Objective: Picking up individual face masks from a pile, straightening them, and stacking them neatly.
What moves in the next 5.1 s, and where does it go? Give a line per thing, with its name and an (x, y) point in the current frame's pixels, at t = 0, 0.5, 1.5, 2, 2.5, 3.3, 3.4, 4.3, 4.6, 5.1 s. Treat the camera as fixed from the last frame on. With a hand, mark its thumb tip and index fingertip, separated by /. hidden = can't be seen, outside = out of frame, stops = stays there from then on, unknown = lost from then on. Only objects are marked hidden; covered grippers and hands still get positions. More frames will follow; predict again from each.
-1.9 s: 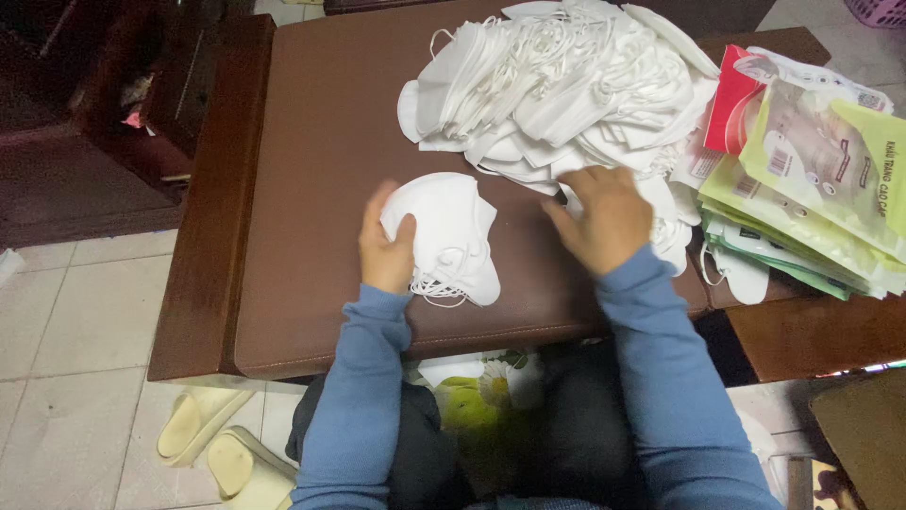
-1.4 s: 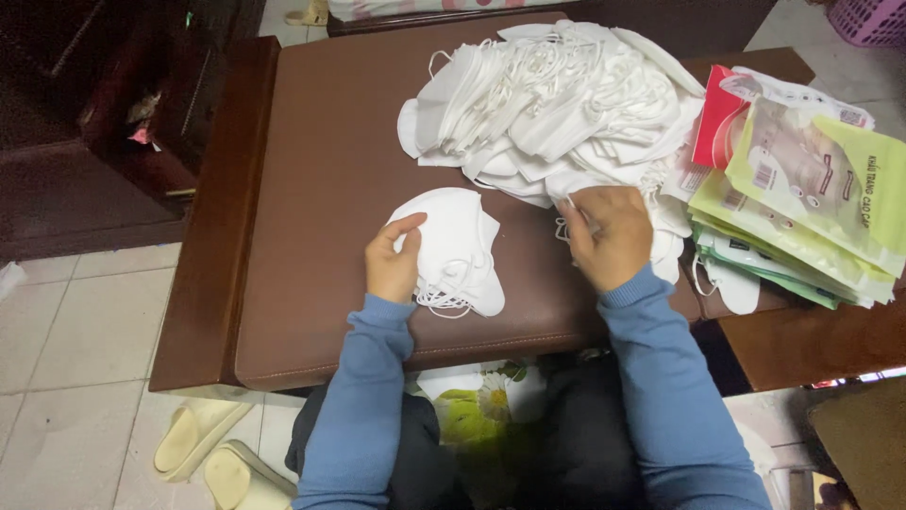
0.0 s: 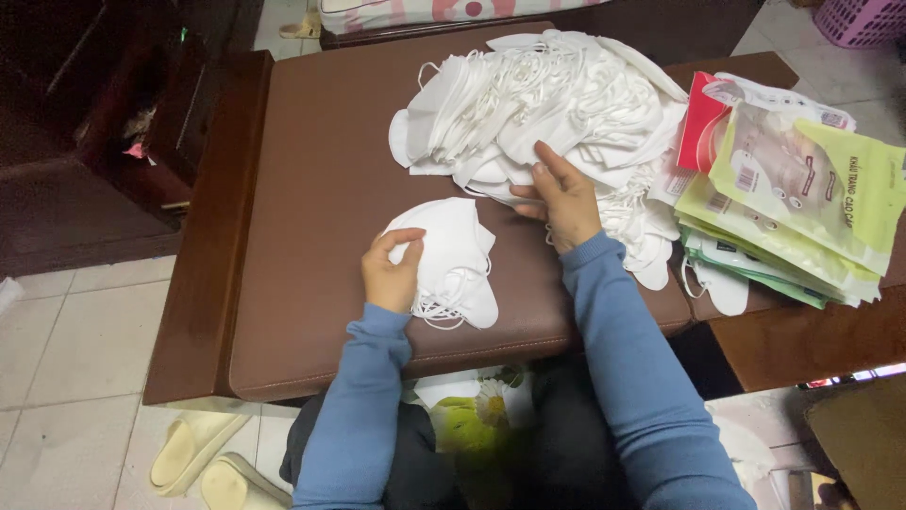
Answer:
small bunch of white masks: (545, 142) (510, 204) stops
white face mask: hidden (514, 194) (448, 247) (444, 247) (444, 247) hidden hidden hidden hidden hidden
white face mask: hidden hidden (522, 183) (516, 185) (517, 185) (444, 242) (444, 242) hidden hidden hidden
white face mask: hidden hidden hidden hidden hidden (516, 189) (515, 189) (441, 241) (430, 241) (432, 248)
white face mask: hidden hidden hidden hidden hidden hidden hidden (511, 185) (509, 199) (529, 187)
left hand: (420, 243)/(422, 233) (400, 236)/(402, 222) (430, 229)/(426, 231) (414, 240)/(418, 228) (416, 227)/(417, 228) (408, 240)/(417, 228) (410, 241)/(418, 227) (412, 233)/(407, 232) (402, 229)/(396, 228) (403, 233)/(398, 231)
right hand: (536, 165)/(540, 146) (500, 235)/(503, 227) (467, 254)/(465, 249) (534, 197)/(537, 186) (550, 195)/(548, 189) (536, 195)/(579, 132) (535, 198)/(575, 143) (501, 205)/(509, 194) (512, 216)/(539, 171) (559, 171)/(564, 169)

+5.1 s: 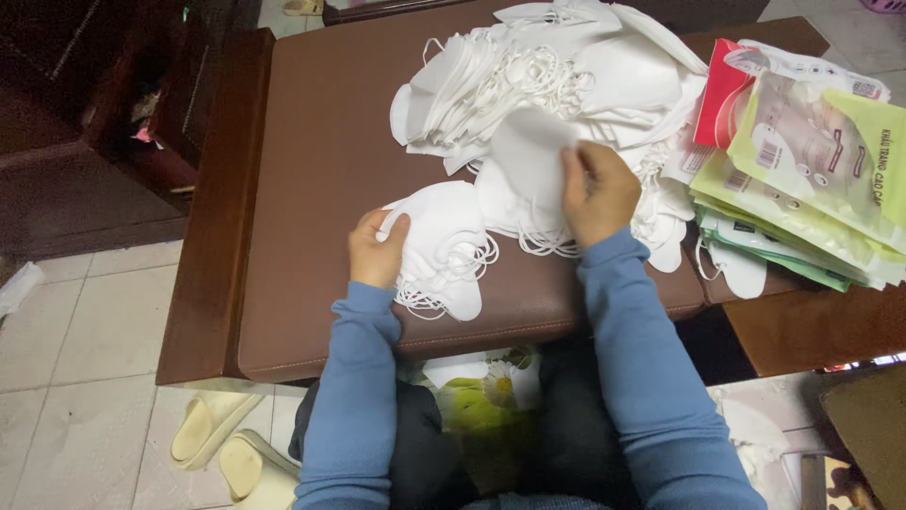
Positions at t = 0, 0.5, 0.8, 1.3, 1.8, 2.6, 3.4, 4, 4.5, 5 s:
white face mask: (535, 167) (462, 201) (452, 220) (489, 198) (455, 225) (427, 207) (407, 202) (431, 218) hidden hidden
white face mask: hidden hidden hidden hidden (554, 174) (518, 184) (486, 191) (506, 160) (433, 216) (428, 216)
left hand: (406, 216)/(401, 214) (407, 204)/(409, 198) (423, 215)/(405, 195) (415, 218)/(426, 207) (426, 216)/(396, 181) (410, 215)/(405, 194) (420, 206)/(426, 199) (412, 213)/(382, 172) (413, 212)/(397, 186) (406, 214)/(403, 195)
right hand: (566, 149)/(571, 147) (505, 191)/(514, 168) (490, 195)/(499, 167) (535, 170)/(537, 169) (494, 194)/(504, 186) (538, 197)/(557, 156) (526, 181)/(533, 178) (542, 169)/(546, 173) (513, 185)/(518, 183) (540, 201)/(554, 177)

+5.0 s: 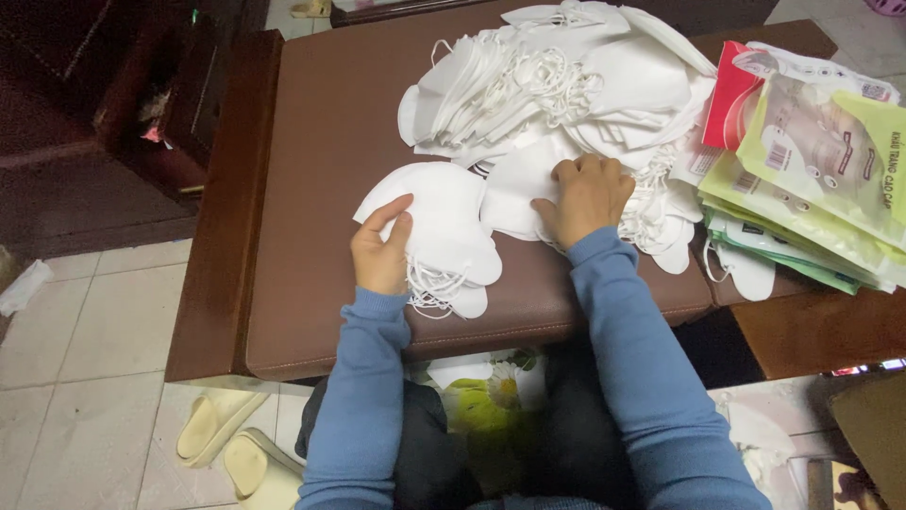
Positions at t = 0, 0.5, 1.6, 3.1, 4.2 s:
white face mask: (527, 184) (522, 159) (439, 223) hidden hidden
white face mask: hidden hidden (528, 195) (397, 207) hidden
white face mask: hidden hidden hidden (493, 133) (454, 211)
left hand: (410, 216)/(407, 198) (405, 213)/(403, 200) (416, 220)/(415, 204) (368, 212)/(370, 197) (427, 215)/(429, 195)
right hand: (544, 204)/(558, 180) (552, 168)/(572, 160) (554, 201)/(559, 192) (514, 156)/(531, 141) (560, 194)/(562, 184)

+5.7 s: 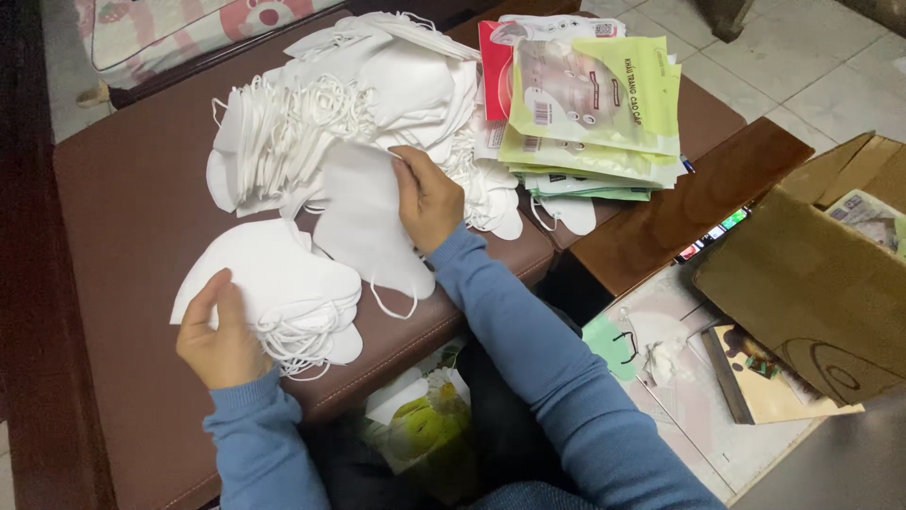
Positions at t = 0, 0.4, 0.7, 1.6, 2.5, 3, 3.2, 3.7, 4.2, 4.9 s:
white face mask: (265, 276) (242, 275) hidden hidden hidden hidden hidden hidden hidden hidden
white face mask: (368, 215) (329, 229) (295, 273) (240, 270) (249, 278) (284, 270) hidden hidden hidden hidden
white face mask: hidden hidden hidden (346, 240) (347, 240) (332, 202) (300, 256) (234, 269) (269, 265) hidden
white face mask: hidden hidden hidden hidden hidden hidden (351, 240) (351, 240) (355, 226) (251, 272)
left hand: (237, 286)/(227, 273) (213, 284)/(228, 270) (262, 275)/(246, 268) (196, 290)/(179, 270) (236, 282)/(230, 266) (246, 272)/(243, 257) (276, 278)/(268, 262) (184, 296)/(156, 278) (237, 282)/(220, 271) (240, 272)/(235, 268)
right hand: (400, 160)/(390, 148) (380, 183)/(379, 174) (324, 235)/(324, 229) (354, 215)/(332, 202) (355, 237)/(351, 217) (365, 197)/(357, 174) (318, 280)/(281, 262) (383, 195)/(371, 182) (402, 207)/(407, 194) (373, 214)/(375, 200)

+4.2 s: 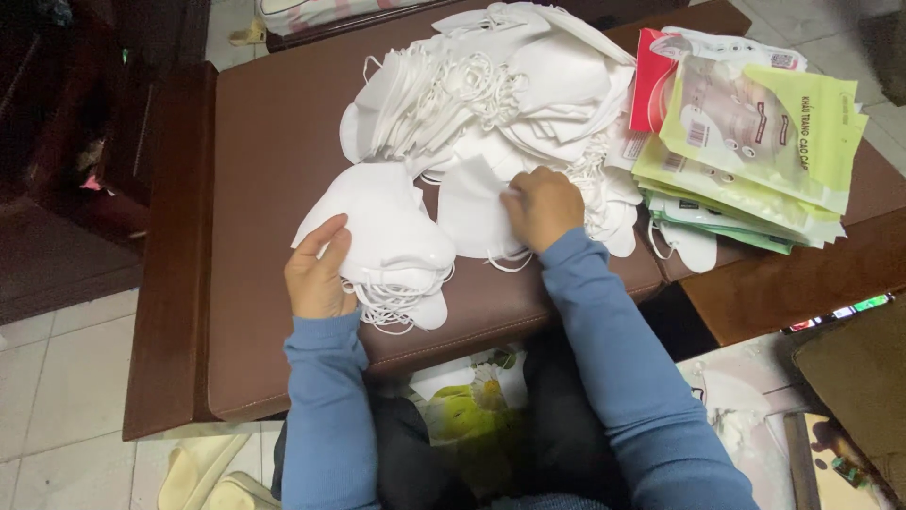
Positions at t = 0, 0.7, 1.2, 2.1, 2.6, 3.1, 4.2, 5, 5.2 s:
stack of white masks: (415, 307) (415, 307) (415, 307) (415, 307) (394, 262) (429, 211) (411, 257) stops
white face mask: (477, 207) (384, 226) (392, 218) hidden hidden hidden hidden hidden hidden
white face mask: hidden (473, 216) (474, 214) (382, 223) (281, 206) (306, 222) hidden hidden hidden
white face mask: hidden hidden hidden hidden (396, 229) (446, 195) (390, 209) (368, 235) (367, 238)
left hand: (347, 231)/(335, 218) (353, 223)/(349, 218) (347, 233)/(344, 214) (357, 221)/(352, 216) (233, 225)/(235, 208) (258, 232)/(263, 222) (336, 222)/(336, 213) (356, 240)/(353, 225) (356, 242)/(346, 221)
right hand: (506, 200)/(513, 189) (480, 200)/(484, 188) (479, 227)/(505, 191) (419, 209)/(417, 205) (382, 271)/(427, 195) (448, 218)/(486, 154) (447, 194)/(452, 188) (489, 186)/(493, 183) (474, 201)/(492, 176)

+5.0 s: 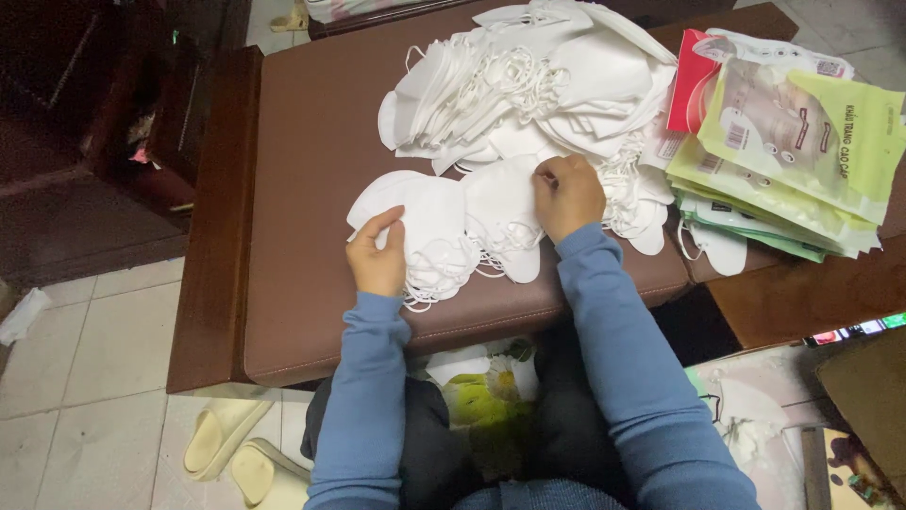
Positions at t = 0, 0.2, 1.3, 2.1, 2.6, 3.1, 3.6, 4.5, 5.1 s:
white face mask: (503, 205) (501, 206) (423, 216) (411, 212) (404, 224) hidden hidden hidden hidden
white face mask: hidden hidden (511, 205) (506, 165) (484, 188) (445, 210) (480, 188) (419, 214) hidden
white face mask: hidden hidden hidden hidden hidden hidden hidden (505, 211) (445, 214)
left hand: (401, 224)/(399, 208) (400, 226)/(392, 204) (409, 226)/(369, 186) (396, 214)/(389, 206) (401, 210)/(398, 205) (408, 215)/(416, 211) (408, 223)/(391, 195) (398, 221)/(392, 205) (423, 222)/(401, 209)
right hand: (537, 178)/(541, 175) (521, 192)/(541, 167) (525, 176)/(542, 158) (558, 155)/(563, 151) (530, 166)/(530, 159) (489, 188)/(493, 184) (532, 160)/(532, 162) (529, 189)/(541, 170) (485, 193)/(491, 184)

